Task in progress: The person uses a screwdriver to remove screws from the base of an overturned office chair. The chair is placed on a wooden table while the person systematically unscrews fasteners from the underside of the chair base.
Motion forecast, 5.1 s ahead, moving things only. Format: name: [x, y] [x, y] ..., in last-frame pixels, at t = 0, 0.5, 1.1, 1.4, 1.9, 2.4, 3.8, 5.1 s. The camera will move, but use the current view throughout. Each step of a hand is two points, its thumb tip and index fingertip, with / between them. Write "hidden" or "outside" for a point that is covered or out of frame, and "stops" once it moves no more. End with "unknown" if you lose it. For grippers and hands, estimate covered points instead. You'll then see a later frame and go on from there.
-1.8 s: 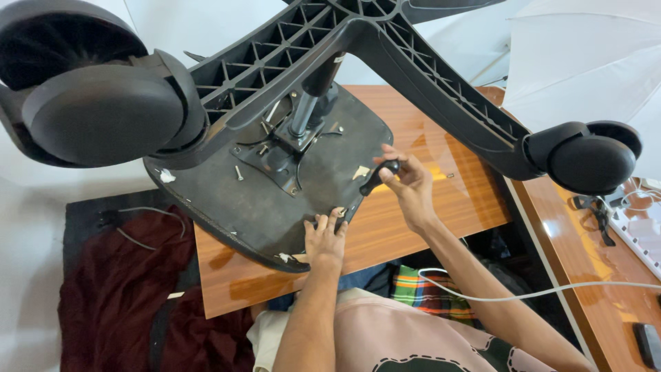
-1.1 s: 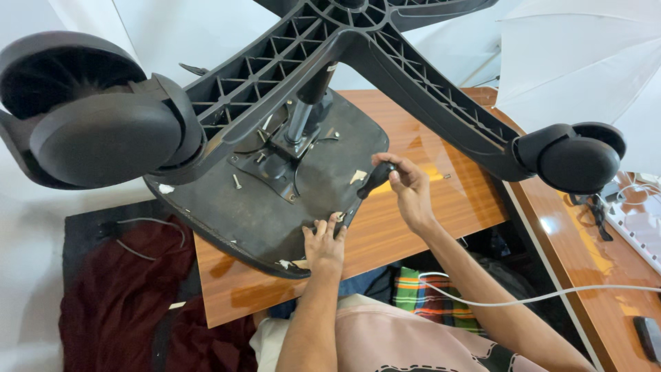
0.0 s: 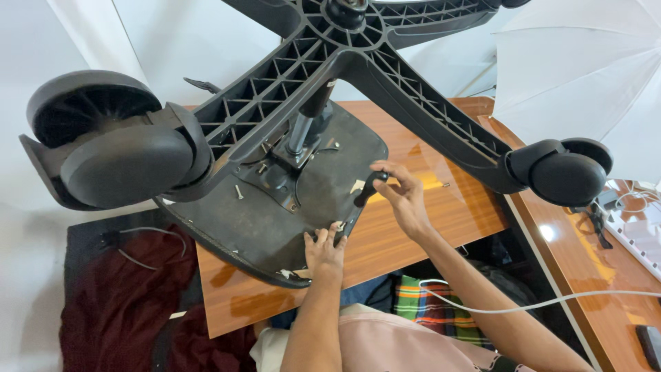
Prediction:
left hand: [334, 260]/[345, 235] [334, 281]/[345, 237] [334, 255]/[343, 237] [334, 259]/[345, 237] [331, 255]/[343, 237] [331, 259]/[343, 236] [330, 251]/[339, 234] [329, 246]/[337, 233]

